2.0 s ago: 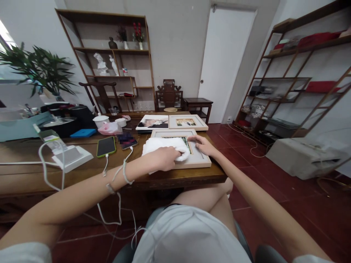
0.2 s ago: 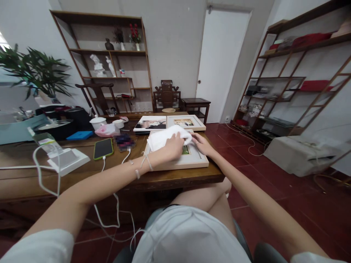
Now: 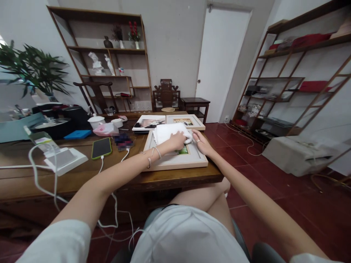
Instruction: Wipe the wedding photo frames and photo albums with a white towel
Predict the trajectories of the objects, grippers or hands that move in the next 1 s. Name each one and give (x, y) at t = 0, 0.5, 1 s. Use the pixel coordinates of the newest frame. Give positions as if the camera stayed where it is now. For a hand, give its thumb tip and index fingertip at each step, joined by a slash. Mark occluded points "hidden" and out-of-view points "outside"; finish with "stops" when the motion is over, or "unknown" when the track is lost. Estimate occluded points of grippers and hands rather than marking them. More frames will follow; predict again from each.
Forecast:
white towel: (172, 134) (173, 152) (174, 136)
left hand: (181, 142)/(185, 141) (181, 162)/(185, 164) (182, 145)/(186, 145)

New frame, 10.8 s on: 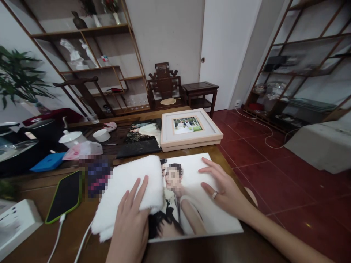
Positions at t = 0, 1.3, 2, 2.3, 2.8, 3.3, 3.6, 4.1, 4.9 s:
white towel: (131, 194) (128, 195) (128, 190) (129, 173) (144, 170) (149, 203) (139, 162) (143, 207) (147, 183)
left hand: (142, 212)/(150, 218) (142, 211)/(154, 200) (141, 196)/(154, 189) (134, 183)/(148, 173) (149, 181)/(162, 176) (149, 228)/(168, 221) (146, 175)/(159, 167) (145, 236)/(164, 218) (161, 202)/(173, 193)
right hand: (205, 184)/(200, 174) (205, 190)/(198, 177) (201, 187)/(197, 176) (200, 188)/(196, 173) (201, 188)/(196, 172) (201, 188)/(197, 173) (200, 194)/(196, 174) (198, 196)/(194, 179) (199, 198)/(195, 177)

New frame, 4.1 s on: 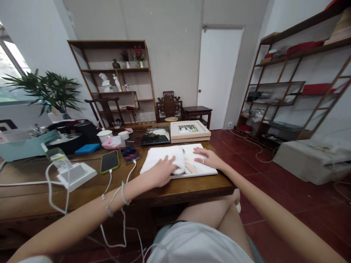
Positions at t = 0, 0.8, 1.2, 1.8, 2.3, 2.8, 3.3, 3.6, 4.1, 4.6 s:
white towel: (163, 160) (164, 152) (171, 160) (170, 166) (163, 149) (167, 169) (162, 149) (164, 161) (168, 150) (175, 172)
left hand: (165, 172)/(175, 170) (173, 162)/(179, 161) (180, 170)/(185, 168) (178, 178)/(183, 175) (177, 157)/(180, 154) (176, 184)/(180, 181) (176, 157)/(178, 153) (176, 173)/(179, 171) (183, 160)/(184, 157) (189, 190)/(189, 186)

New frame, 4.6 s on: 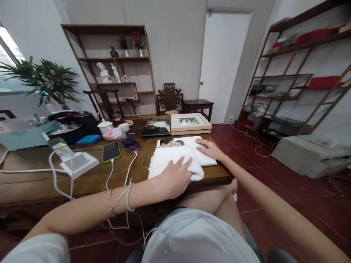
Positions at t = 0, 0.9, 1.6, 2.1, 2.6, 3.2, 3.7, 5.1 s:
white towel: (175, 162) (182, 158) (185, 151) (185, 142) (157, 151) (160, 142) (170, 165) (164, 140)
left hand: (189, 178)/(189, 175) (197, 171)/(194, 170) (198, 161)/(194, 162) (198, 152)/(198, 153) (169, 158)/(172, 157) (174, 148)/(177, 145) (177, 183)/(184, 183) (174, 149)/(178, 147)
right hand: (197, 148)/(194, 142) (199, 147)/(194, 142) (199, 142)/(195, 139) (202, 139)/(197, 136) (197, 147)/(195, 142) stops

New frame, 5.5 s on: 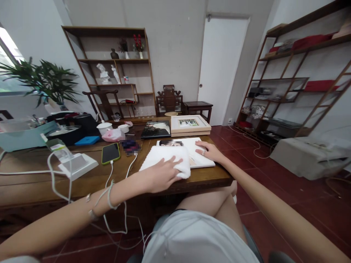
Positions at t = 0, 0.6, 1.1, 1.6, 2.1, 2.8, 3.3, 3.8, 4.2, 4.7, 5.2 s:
white towel: (166, 161) (164, 140) (167, 156) (166, 148) (170, 145) (180, 164) (175, 141) (184, 156) (179, 142) (186, 155) (184, 139)
left hand: (179, 177)/(181, 176) (176, 149)/(175, 148) (182, 169)/(179, 170) (180, 161)/(182, 160) (185, 157)/(186, 156) (198, 182)/(192, 178) (190, 149)/(187, 149) (202, 171)/(197, 168) (194, 150)/(191, 150) (203, 170)/(197, 167) (202, 146)/(196, 146)
right hand: (197, 151)/(194, 144) (197, 151)/(194, 144) (196, 151)/(194, 144) (197, 151)/(194, 144) (197, 151)/(194, 144) (198, 151)/(194, 144) (197, 151)/(194, 144) (201, 148)/(194, 143) (201, 148)/(194, 143) (201, 148)/(194, 143) (204, 142)/(199, 140)

